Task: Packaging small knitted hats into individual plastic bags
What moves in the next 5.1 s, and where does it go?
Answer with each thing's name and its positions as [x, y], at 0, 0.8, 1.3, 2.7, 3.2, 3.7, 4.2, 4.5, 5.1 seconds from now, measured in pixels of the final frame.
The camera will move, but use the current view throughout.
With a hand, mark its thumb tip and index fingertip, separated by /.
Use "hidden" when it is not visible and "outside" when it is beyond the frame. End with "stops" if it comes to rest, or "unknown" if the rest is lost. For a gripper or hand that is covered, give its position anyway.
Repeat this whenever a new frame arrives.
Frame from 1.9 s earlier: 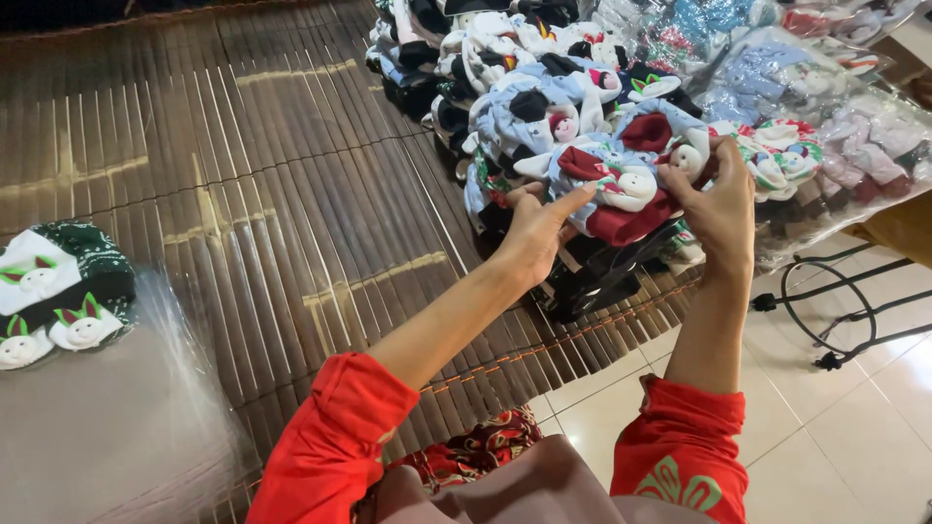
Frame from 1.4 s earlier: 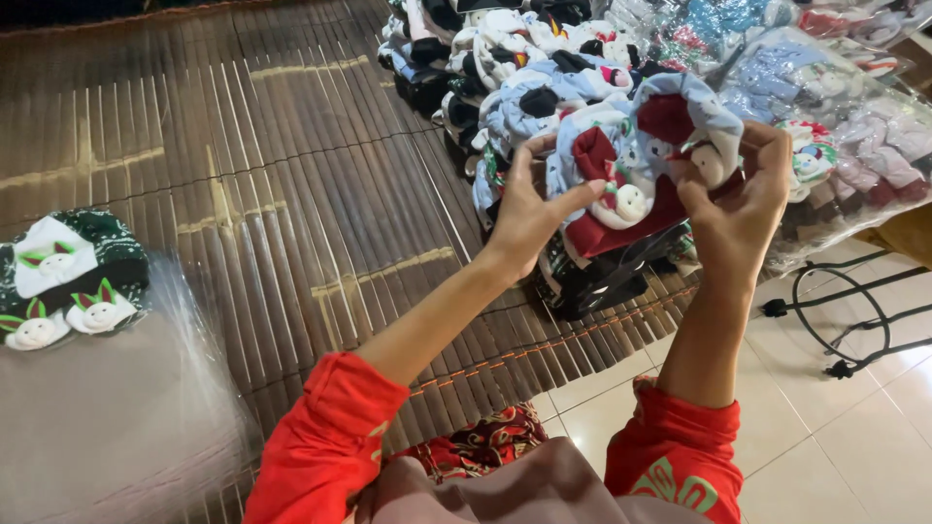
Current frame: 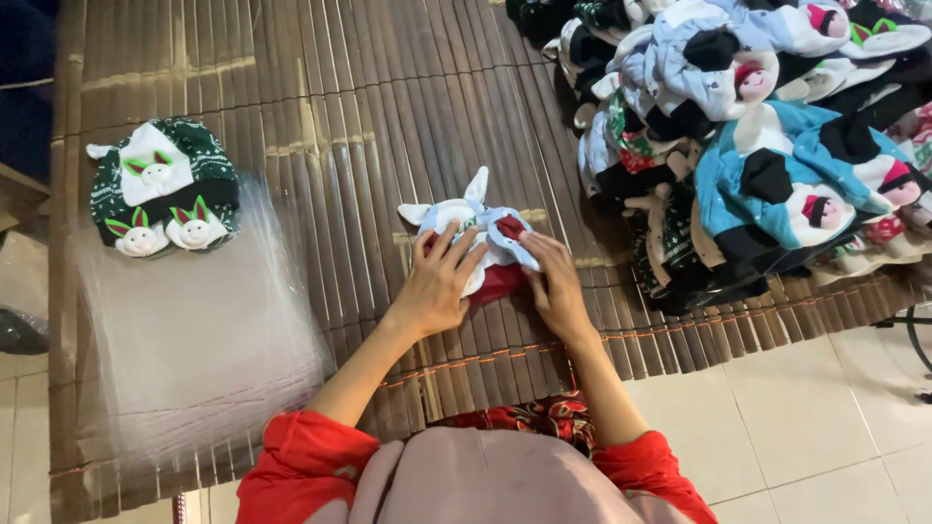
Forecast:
light blue baby bootie with bunny face: [449, 230] [449, 222] hidden [460, 270] [492, 286] [476, 296] [475, 300] [474, 302] [472, 307]
light blue baby bootie with bunny face: [508, 236] [503, 257] hidden hidden [532, 285] stops
left hand: [464, 299]/[484, 246] [486, 244]/[484, 241] [504, 244]/[502, 241] [466, 289]/[455, 245] [460, 288]/[464, 284] [469, 276]/[460, 276] [470, 274]/[468, 266] [480, 284]/[476, 279] [464, 294]/[465, 296]
right hand: [522, 265]/[516, 238] [492, 291]/[485, 285] [504, 286]/[505, 279] [475, 292]/[465, 267] [487, 314]/[504, 298] [464, 320]/[462, 295] [468, 320]/[462, 299] [467, 325]/[465, 305] [482, 307]/[481, 299]

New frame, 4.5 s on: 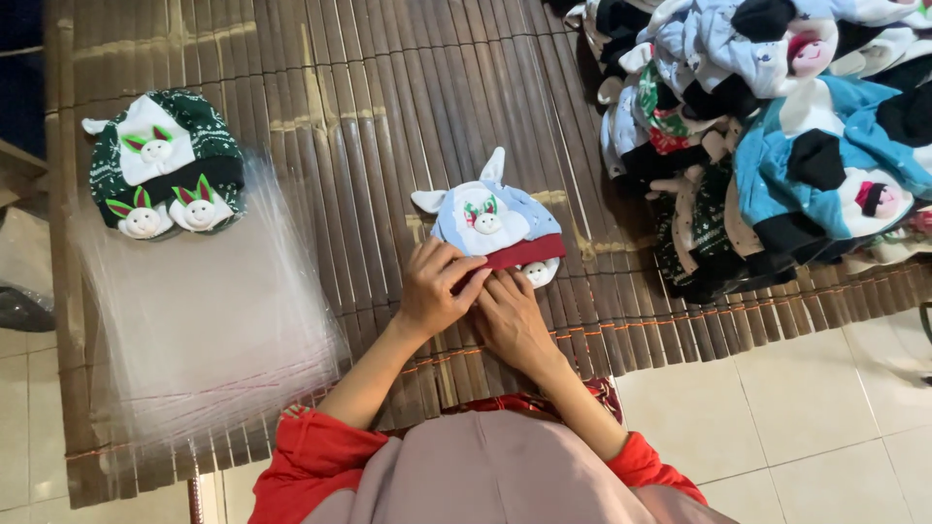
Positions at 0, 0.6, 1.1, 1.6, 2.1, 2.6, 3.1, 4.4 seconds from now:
left hand: [488, 267]/[484, 261] [471, 277]/[472, 278] [477, 281]/[466, 277] [476, 283]/[470, 277] [484, 296]/[487, 283] [482, 289]/[488, 265] [475, 289]/[484, 261] [529, 262]/[534, 261]
right hand: [474, 307]/[472, 286] [490, 290]/[489, 282] [483, 285]/[494, 276] [488, 283]/[483, 272] [492, 281]/[493, 279] [503, 291]/[500, 291] [516, 272]/[508, 267] [543, 265]/[549, 261]

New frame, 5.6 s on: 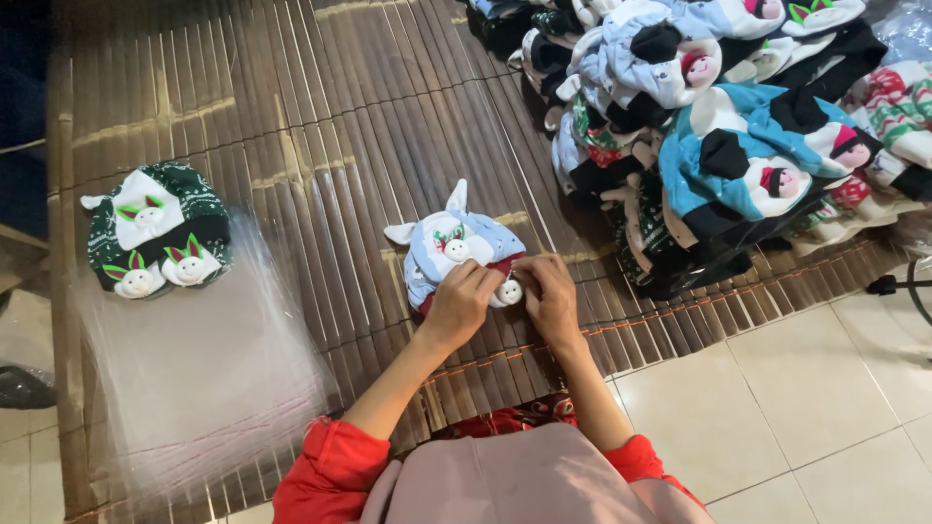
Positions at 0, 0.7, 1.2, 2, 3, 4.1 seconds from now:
light blue baby hat with ears and maroon brim: [462, 255] [460, 251] [445, 257] [440, 267] [430, 274] [445, 260]
light blue baby bootie with bunny face: [507, 291] [505, 286] [496, 293] [486, 302] [477, 312] [489, 300]
clear plastic bag: hidden hidden hidden [187, 383] [179, 378] [349, 301]
left hand: [498, 278]/[502, 278] [492, 269]/[492, 244] [488, 273]/[486, 250] [231, 368]/[219, 373] [257, 326]/[246, 335] [381, 326]/[355, 292]
right hand: [517, 270]/[513, 271] [497, 304]/[515, 260] [499, 280]/[506, 277] [484, 287]/[501, 255] [475, 292]/[491, 250] [476, 283]/[472, 251]

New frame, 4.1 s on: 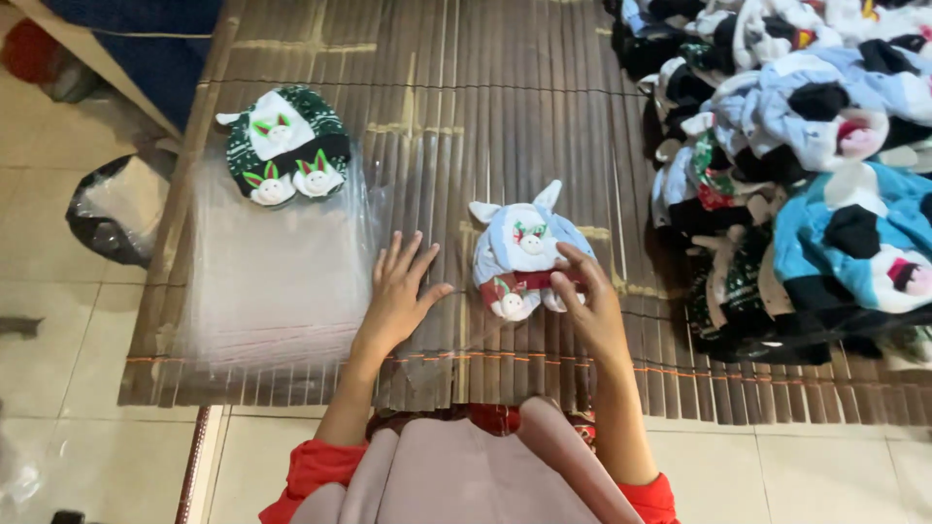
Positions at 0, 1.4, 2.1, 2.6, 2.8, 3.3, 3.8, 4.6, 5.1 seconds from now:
light blue baby hat with ears and maroon brim: [529, 247] [624, 251] [629, 246] [593, 273] [550, 319] [544, 340] [561, 320] [566, 292] [567, 304]
light blue baby bootie with bunny face: [513, 303] [598, 301] hidden hidden hidden hidden hidden [551, 356] [545, 367]
clear plastic bag: [430, 255] [479, 242] [495, 243] [491, 239] [494, 235] [508, 247] [516, 249] [556, 260] [555, 268]
left hand: [450, 287]/[437, 249] [523, 316]/[517, 266] [499, 299]/[493, 285] [500, 291]/[501, 292] [495, 312]/[511, 281] [492, 289]/[497, 294] [523, 310]/[551, 294] [538, 324]/[575, 308] [510, 340]/[532, 298]
right hand: [554, 277]/[558, 247] [615, 264]/[630, 246] [612, 279]/[631, 251] [594, 324]/[607, 288] [561, 364]/[562, 331] [563, 380]/[565, 347] [566, 362]/[566, 327] [578, 335]/[601, 297] [541, 373]/[561, 318]

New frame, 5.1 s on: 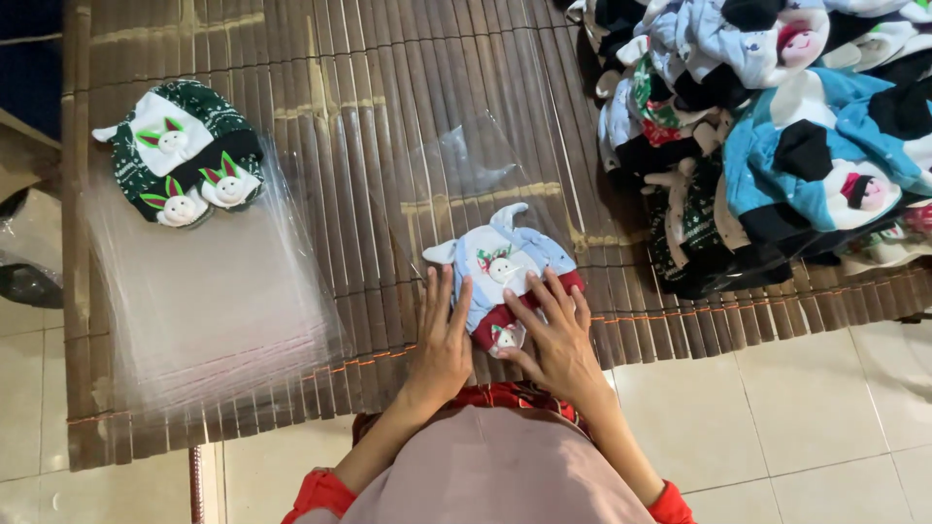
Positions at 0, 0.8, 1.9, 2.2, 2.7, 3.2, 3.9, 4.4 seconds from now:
light blue baby hat with ears and maroon brim: [510, 274] [485, 250] [474, 252] [472, 251] [475, 254] [475, 253] [465, 245] [465, 237]
light blue baby bootie with bunny face: [504, 338] [479, 312] [456, 313] [450, 312] [461, 313] [459, 311] [450, 303] [449, 296]
clear plastic bag: [488, 240] [473, 243] [460, 234] stops
left hand: [458, 324]/[470, 278] [460, 319]/[458, 284] [447, 296]/[441, 294] [470, 306]/[443, 285] [455, 291]/[446, 297] [453, 299]/[450, 299] [450, 318]/[442, 304] [430, 322]/[436, 295]
right hand: [493, 353]/[504, 293] [470, 332]/[480, 281] [517, 293]/[527, 274] [517, 281]/[513, 265] [499, 319]/[512, 275] [496, 304]/[511, 274] [526, 284]/[530, 268] [528, 309]/[519, 305]

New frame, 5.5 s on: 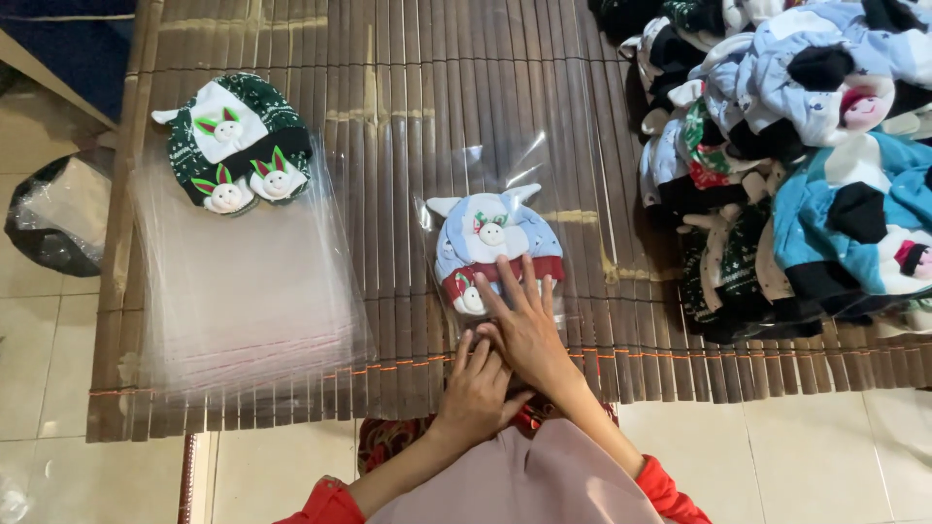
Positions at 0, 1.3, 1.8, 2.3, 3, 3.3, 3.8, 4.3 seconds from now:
light blue baby hat with ears and maroon brim: [495, 239] [487, 198] [487, 203] [488, 202] [494, 212] [494, 214] [504, 203] [528, 109]
light blue baby bootie with bunny face: [469, 297] [465, 254] [464, 256] [464, 250] [469, 264] [474, 269] [484, 254] [504, 152]
light blue baby bootie with bunny face: [539, 312] [539, 312] [519, 250] [523, 247] [527, 260] [530, 261] hidden hidden
clear plastic bag: [495, 245] [493, 241] [493, 243] [494, 238] [496, 228] [498, 230] [508, 220] [528, 119]
left hand: [532, 389]/[515, 349] [428, 288]/[414, 264] [429, 281]/[412, 243] [435, 282]/[406, 228] [446, 292]/[443, 281] [445, 290]/[431, 261] [472, 253]/[481, 244] [387, 299]/[376, 275]
right hand: [477, 325]/[479, 275] [585, 290]/[588, 284] [561, 261]/[575, 238] [566, 262]/[576, 223] [561, 279]/[560, 271] [556, 285]/[560, 275] [512, 268]/[501, 247] [532, 166]/[524, 148]

